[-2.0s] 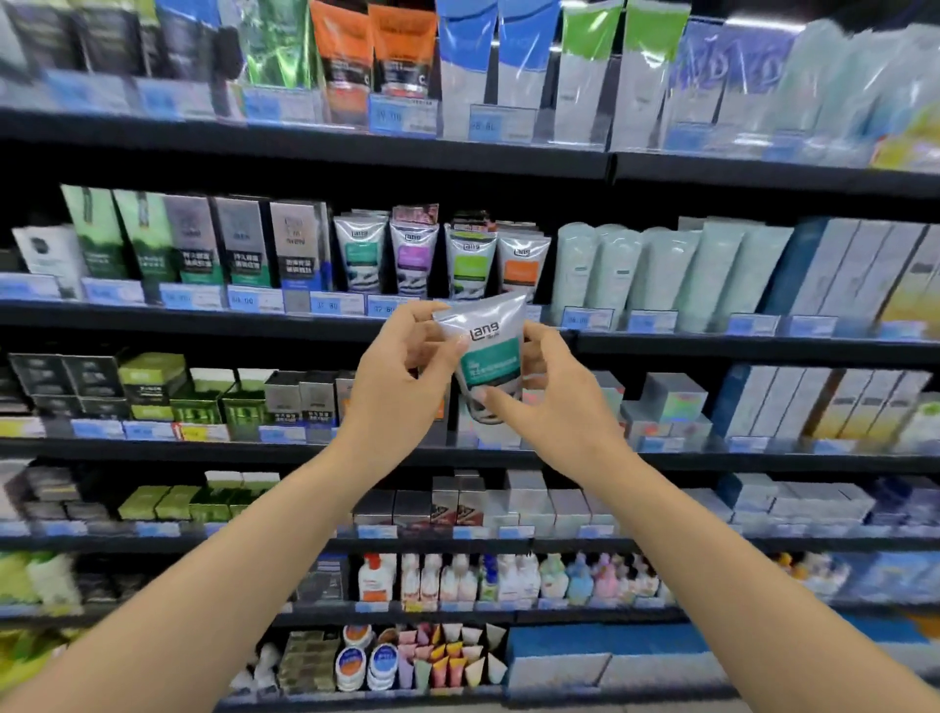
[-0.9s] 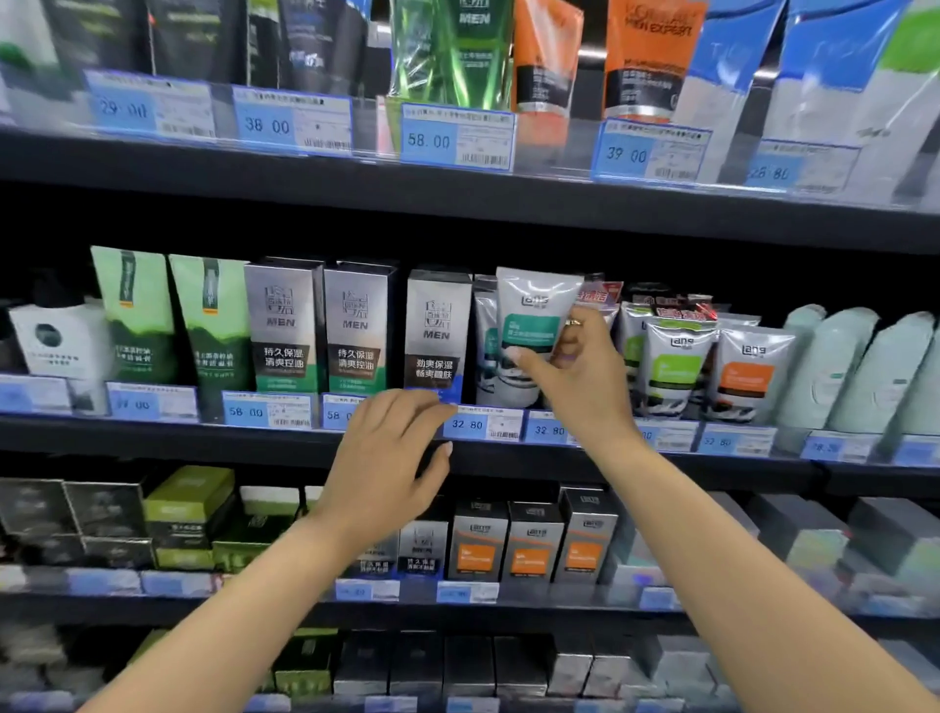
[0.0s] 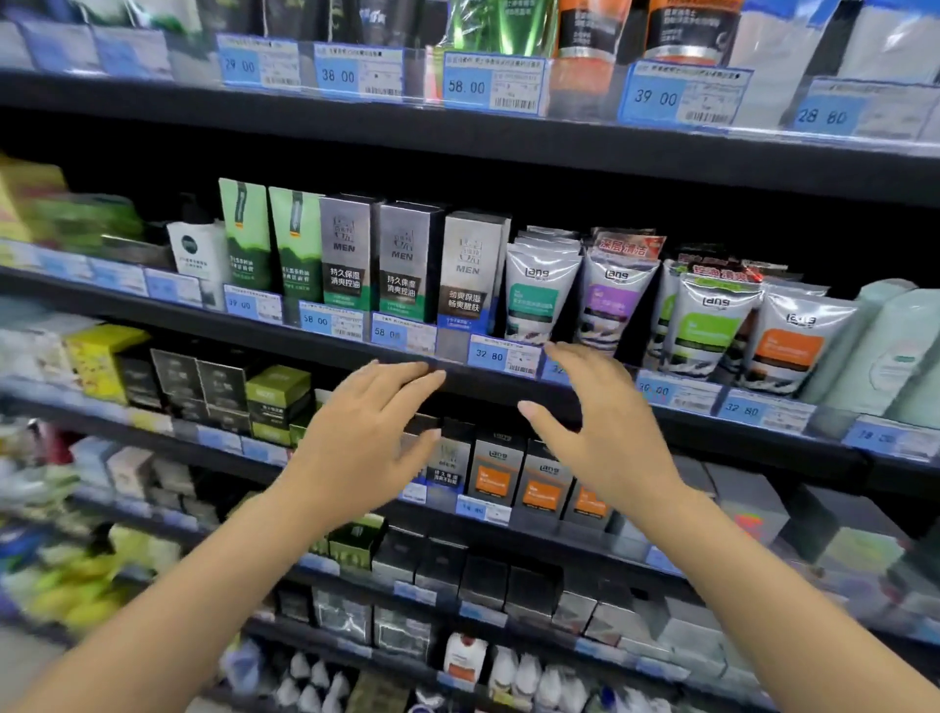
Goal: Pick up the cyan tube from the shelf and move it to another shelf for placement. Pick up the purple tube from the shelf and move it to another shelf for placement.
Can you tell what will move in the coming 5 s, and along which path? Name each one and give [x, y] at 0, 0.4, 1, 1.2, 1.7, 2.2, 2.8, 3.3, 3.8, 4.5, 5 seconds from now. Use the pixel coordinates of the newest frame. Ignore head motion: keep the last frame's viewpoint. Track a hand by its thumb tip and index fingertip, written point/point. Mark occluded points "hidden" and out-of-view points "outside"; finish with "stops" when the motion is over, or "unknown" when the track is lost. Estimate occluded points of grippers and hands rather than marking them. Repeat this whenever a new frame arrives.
silver tube with purple label: hidden hidden [14, 444] [14, 444] [14, 444] [14, 444] [14, 444] [14, 444] [11, 447] outside outside
left hand: [434, 431]/[432, 379] [269, 696]/[260, 601] outside outside outside outside outside outside outside/[7, 451] outside outside
right hand: [525, 402]/[547, 347] [378, 636]/[384, 531] outside outside outside outside outside outside outside/[32, 448] outside outside

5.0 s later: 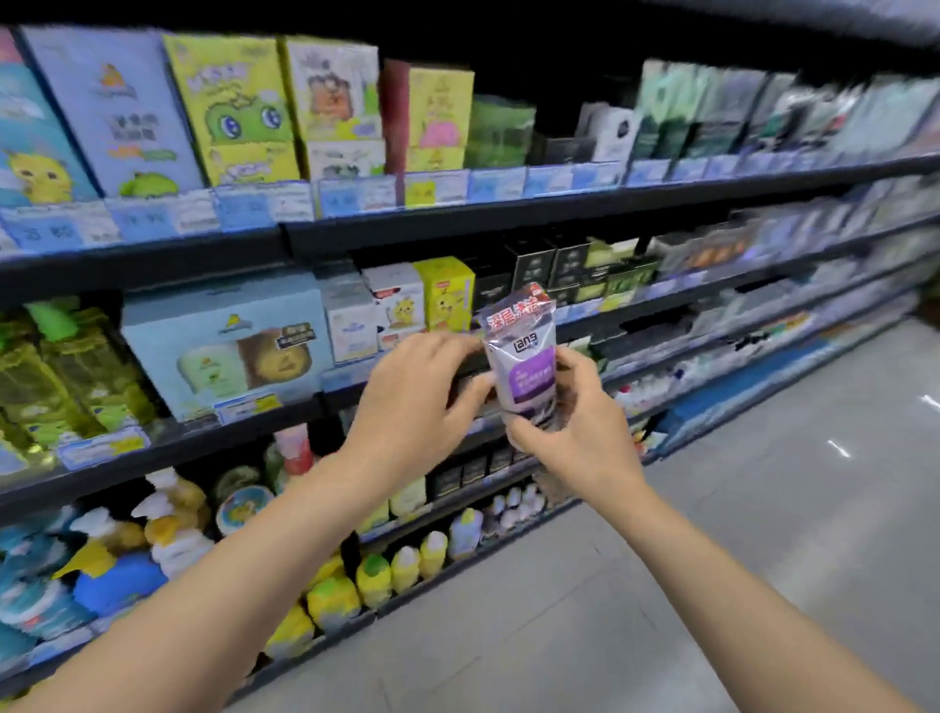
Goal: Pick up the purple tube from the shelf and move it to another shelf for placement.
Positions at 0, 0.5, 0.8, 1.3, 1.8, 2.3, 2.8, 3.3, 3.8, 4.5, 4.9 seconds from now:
silver tube with purple label: [524, 357] outside outside outside [927, 148] [862, 94] [816, 103] [810, 116] [838, 113] hidden hidden
left hand: [493, 375]/[484, 351] [861, 314]/[856, 267] [894, 271]/[899, 228] [818, 210]/[813, 177] [787, 190]/[759, 173] [783, 175]/[757, 160] [775, 184]/[756, 166] [773, 187]/[754, 170] [807, 206]/[786, 184] [864, 376]/[825, 369] [859, 528]/[809, 524]
right hand: [506, 420]/[539, 356] outside outside outside [901, 180]/[921, 141] [835, 123]/[857, 86] [786, 127]/[811, 98] [782, 141]/[798, 118] [829, 192]/[818, 171] [837, 335]/[801, 321] [779, 443]/[747, 426]

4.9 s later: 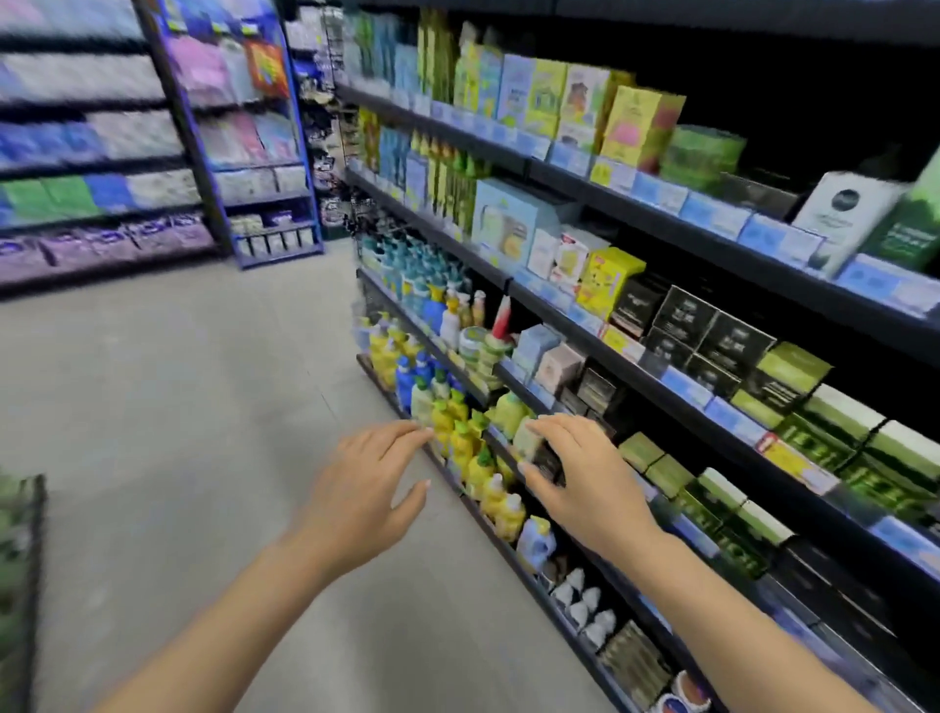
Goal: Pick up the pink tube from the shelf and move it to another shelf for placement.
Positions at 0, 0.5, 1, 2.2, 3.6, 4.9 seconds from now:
pink gradient tube with white cap: [502, 318] [502, 318] [502, 318] [502, 318] [385, 208] hidden
left hand: [425, 480]/[424, 437] [373, 367]/[375, 347] [404, 296]/[407, 284] [464, 329]/[481, 317] [374, 207]/[394, 205] unknown
right hand: [522, 465]/[527, 427] [444, 374]/[450, 346] [455, 316]/[460, 305] [484, 335]/[507, 328] [372, 236]/[394, 221] unknown

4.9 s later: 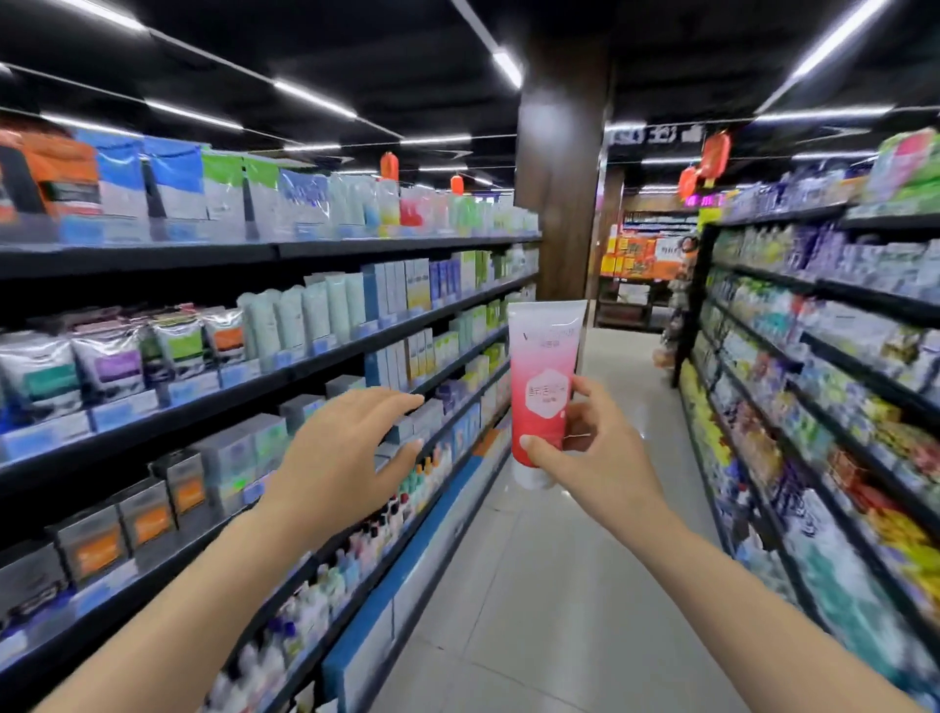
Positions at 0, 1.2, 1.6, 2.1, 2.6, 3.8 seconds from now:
pink gradient tube with white cap: [543, 391] [531, 261] [490, 239] [460, 211] [418, 196] [407, 212]
left hand: [413, 443]/[414, 400] [473, 276]/[467, 260] [435, 253]/[428, 238] [421, 236]/[403, 224] stops
right hand: [520, 442]/[551, 383] [526, 276]/[533, 255] [487, 252]/[493, 234] [459, 224]/[464, 205] [418, 209]/[421, 193] [406, 218]/[411, 204]

